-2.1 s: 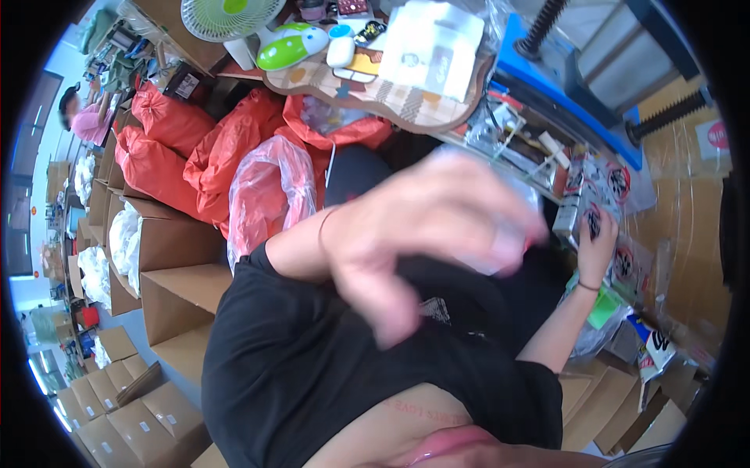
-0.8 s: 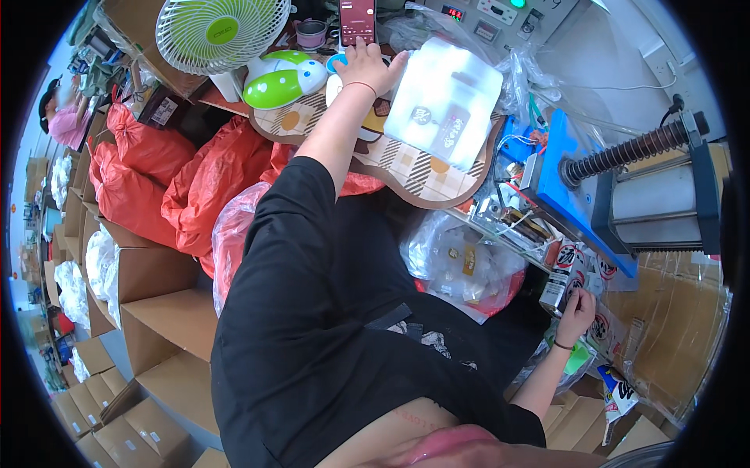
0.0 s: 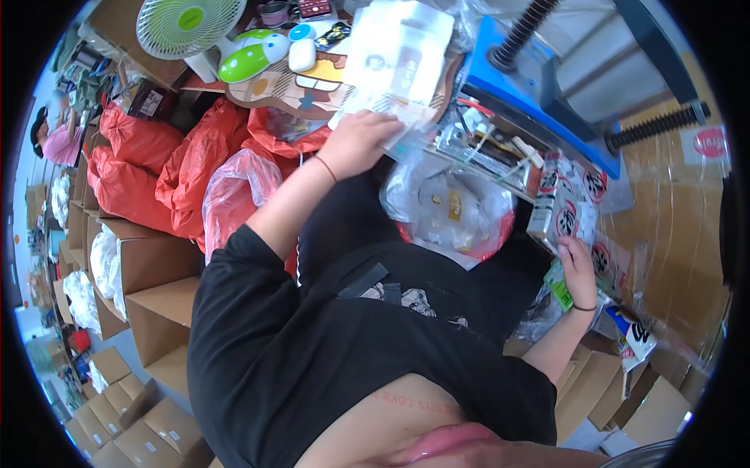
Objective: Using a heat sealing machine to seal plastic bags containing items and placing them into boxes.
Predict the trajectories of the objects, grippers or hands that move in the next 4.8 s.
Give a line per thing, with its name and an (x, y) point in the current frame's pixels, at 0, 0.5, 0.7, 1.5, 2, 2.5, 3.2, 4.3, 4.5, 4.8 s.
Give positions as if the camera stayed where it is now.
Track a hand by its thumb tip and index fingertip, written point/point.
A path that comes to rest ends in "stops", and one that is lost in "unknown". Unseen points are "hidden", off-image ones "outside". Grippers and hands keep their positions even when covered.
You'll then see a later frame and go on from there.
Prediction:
clear pouch with gold label: (384, 117) (485, 203) (493, 230) (481, 190) (486, 190) hidden hidden hidden hidden hidden
clear pouch with gold label: hidden hidden hidden (400, 52) (400, 114) (487, 199) (489, 219) (372, 183) (376, 189) (385, 190)
white plastic spout: hidden (555, 207) (532, 191) hidden hidden hidden hidden hidden hidden hidden
left hand: (384, 140)/(396, 126) (472, 213)/(471, 210) (490, 228)/(491, 229) (467, 145)/(460, 128) (399, 142)/(400, 127) (463, 201)/(460, 209) (475, 226)/(471, 225) (363, 180)/(380, 174) (365, 185)/(384, 179) (373, 183)/(393, 181)
right hand: (565, 245)/(565, 238) (555, 213)/(556, 209) (544, 197)/(543, 188) (562, 208)/(574, 183) (567, 205)/(569, 197) (564, 197)/(570, 184) (563, 213)/(564, 202) (523, 244)/(526, 246) (494, 258)/(493, 255) (469, 203)/(468, 201)

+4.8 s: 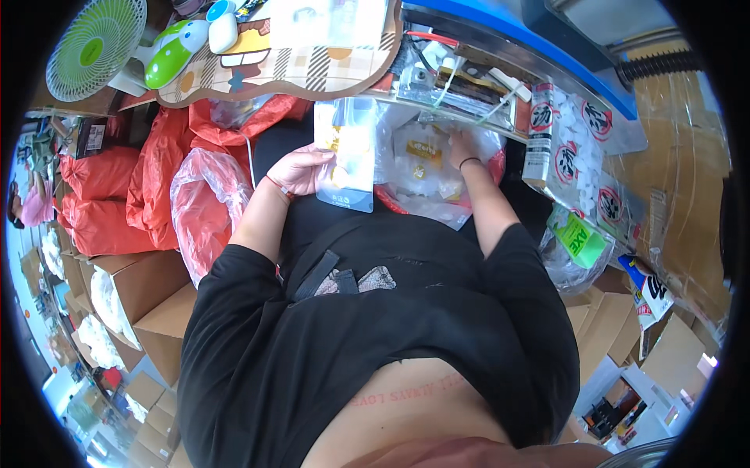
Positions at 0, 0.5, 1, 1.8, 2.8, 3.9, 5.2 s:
clear pouch with gold label: (346, 154) (356, 159) (471, 195) (450, 136) hidden hidden hidden
clear pouch with gold label: hidden hidden (331, 32) outside (465, 148) (452, 133) hidden
clear pouch with gold label: hidden hidden hidden hidden (316, 33) (344, 75) (483, 213)
white plastic spout: hidden hidden hidden hidden hidden (563, 137) (524, 157)
left hand: (328, 153)/(351, 143) (344, 161)/(356, 155) (464, 196)/(466, 194) (360, 7)/outside (430, 147)/(430, 148) (341, 82)/(340, 56) (476, 193)/(481, 197)
right hand: (446, 145)/(445, 142) (429, 166)/(430, 158) (516, 136)/(511, 130) (563, 188)/(563, 177) (527, 137)/(523, 129) (563, 144)/(566, 136) (532, 148)/(523, 141)

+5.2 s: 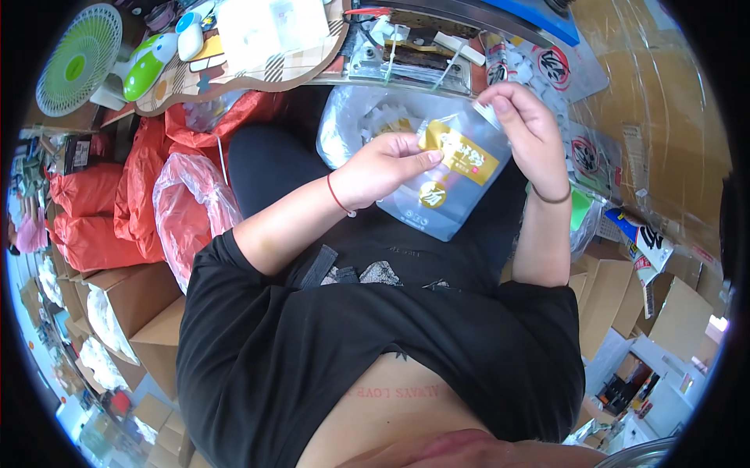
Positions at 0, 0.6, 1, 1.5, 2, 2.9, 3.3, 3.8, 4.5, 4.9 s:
clear pouch with gold label: (450, 173) (458, 177) (417, 100) (414, 105) hidden hidden hidden hidden hidden hidden
clear pouch with gold label: hidden hidden (269, 25) (317, 57) (440, 155) (412, 108) (412, 108) hidden hidden hidden
clear pouch with gold label: hidden hidden hidden hidden (271, 22) (295, 48) (389, 98) (439, 169) (439, 150) (416, 104)
white plastic spout: hidden hidden hidden (541, 127) (472, 95) hidden hidden hidden hidden hidden
white plastic spout: hidden hidden hidden hidden hidden (506, 119) (458, 86) (474, 107) (465, 88) hidden
left hand: (441, 154)/(449, 160) (450, 168)/(456, 173) (415, 94)/(420, 95) (315, 83)/(307, 63) (426, 146)/(433, 151) (314, 61)/(301, 39) (374, 117)/(371, 114) (445, 162)/(450, 164) (444, 155)/(450, 153) (371, 53)/(357, 47)
right hand: (492, 99)/(484, 96) (502, 106)/(486, 105) (519, 141)/(525, 123) (536, 128)/(538, 119) (479, 97)/(473, 89) (511, 115)/(509, 111) (453, 91)/(453, 88) (488, 99)/(486, 103) (513, 97)/(511, 88) (524, 150)/(521, 138)

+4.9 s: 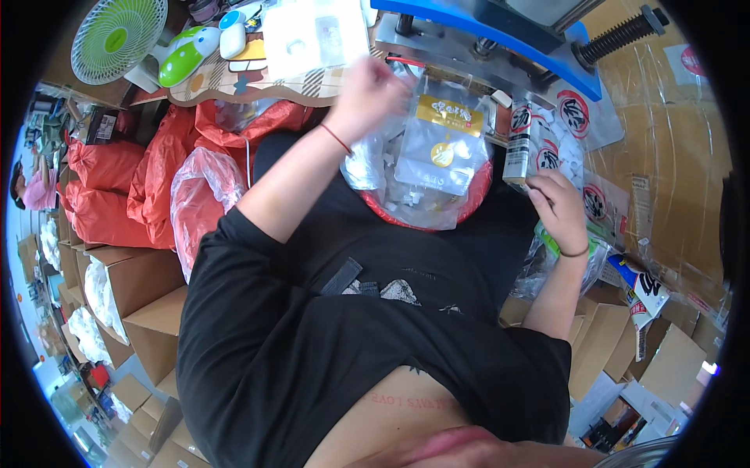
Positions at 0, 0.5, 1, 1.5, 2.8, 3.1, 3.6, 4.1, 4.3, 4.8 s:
clear pouch with gold label: (314, 35) (365, 81) (445, 164) (456, 180) (446, 139) hidden hidden hidden hidden hidden
clear pouch with gold label: hidden hidden hidden (323, 44) (376, 102) (449, 176) (447, 139) (446, 143) (446, 143) hidden
clear pouch with gold label: hidden hidden hidden hidden hidden hidden (314, 42) (348, 84) (403, 112) (465, 198)
white plastic spout: hidden hidden (565, 161) (515, 159) hidden hidden hidden hidden hidden hidden
white plastic spout: hidden hidden hidden hidden (517, 155) (479, 115) (460, 75) hidden hidden hidden
white plastic spout: hidden hidden hidden hidden hidden hidden hidden (529, 157) (474, 159) (503, 146)
left hand: (407, 83)/(394, 75) (348, 92)/(356, 92) (428, 171)/(428, 173) (443, 192)/(440, 190) (363, 113)/(360, 101) (436, 171)/(431, 173) (453, 138)/(458, 132) (358, 92)/(354, 77) (378, 114)/(380, 110) (460, 184)/(465, 186)
right hand: (538, 193)/(536, 181) (549, 155)/(550, 140) (561, 160)/(563, 149) (515, 159)/(516, 156) (525, 151)/(524, 146) (506, 123)/(497, 116) (533, 170)/(528, 154) (531, 158)/(530, 149) (490, 145)/(487, 144) (512, 138)/(501, 126)

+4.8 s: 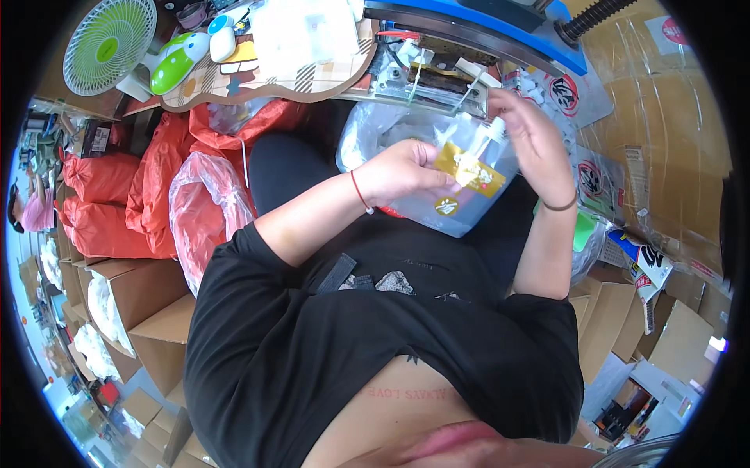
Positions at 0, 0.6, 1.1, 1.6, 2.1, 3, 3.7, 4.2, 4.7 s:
clear pouch with gold label: (462, 178) (442, 121) (442, 121) hidden hidden hidden hidden hidden hidden
clear pouch with gold label: (305, 33) (310, 44) (439, 135) (442, 122) (435, 125) hidden hidden hidden hidden
clear pouch with gold label: hidden hidden hidden (304, 30) (345, 82) (445, 156) (442, 122) (438, 126) hidden
clear pouch with gold label: hidden hidden hidden hidden hidden hidden (304, 34) (339, 82) (441, 150)
white plastic spout: (495, 129) (471, 99) (449, 74) hidden hidden hidden hidden hidden hidden
white plastic spout: hidden (537, 131) (473, 94) hidden hidden hidden hidden hidden hidden
white plastic spout: hidden hidden hidden hidden hidden hidden (521, 139) (528, 137) (477, 97)
left hand: (456, 169)/(461, 171) (349, 72)/(335, 42) (418, 145)/(410, 148) (441, 124)/(446, 118) (345, 98)/(349, 73) (429, 163)/(424, 164) (439, 123)/(446, 116) (338, 90)/(328, 72) (427, 150)/(430, 149)
right hand: (502, 120)/(491, 110) (539, 134)/(543, 122) (471, 103)/(470, 98) (533, 128)/(538, 119) (527, 125)/(530, 110) (518, 128)/(517, 113) (515, 133)/(517, 126) (526, 133)/(521, 131) (484, 103)/(478, 100)

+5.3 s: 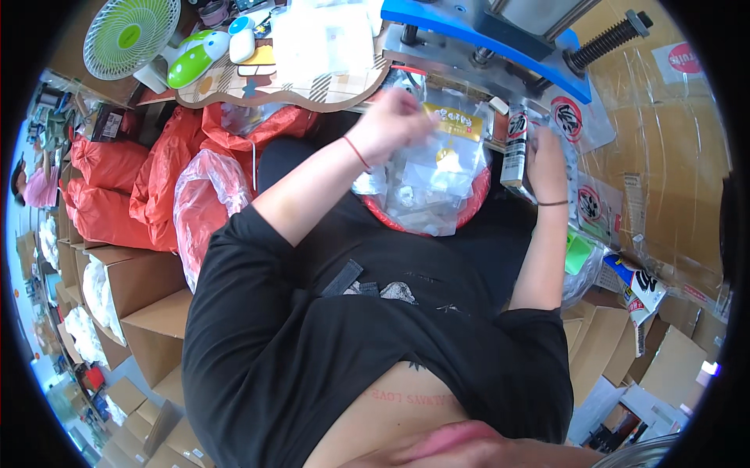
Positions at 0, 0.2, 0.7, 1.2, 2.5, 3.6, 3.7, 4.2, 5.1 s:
clear pouch with gold label: (323, 40) (324, 45) (411, 147) (458, 194) hidden hidden hidden hidden hidden
clear pouch with gold label: hidden hidden hidden (319, 43) (461, 168) (445, 143) (445, 143) hidden hidden
clear pouch with gold label: hidden hidden hidden hidden (326, 41) (345, 89) (360, 89) (452, 166) (445, 146)
white plastic spout: hidden hidden (498, 139) (481, 141) hidden hidden hidden hidden hidden
white plastic spout: hidden hidden hidden hidden hidden (562, 170) (559, 164) (510, 142) hidden
left hand: (435, 119)/(421, 106) (362, 66)/(341, 38) (405, 150)/(402, 151) (459, 204)/(470, 198) (440, 182)/(441, 181) (354, 104)/(352, 89) (355, 105)/(359, 99) (436, 165)/(435, 169) (409, 89)/(395, 78)
right hand: (534, 141)/(533, 121) (533, 137)/(533, 116) (503, 145)/(495, 135) (530, 147)/(532, 134) (503, 135)/(497, 124) (553, 173)/(555, 164) (550, 165)/(554, 154) (520, 136)/(512, 125) (539, 156)/(543, 145)

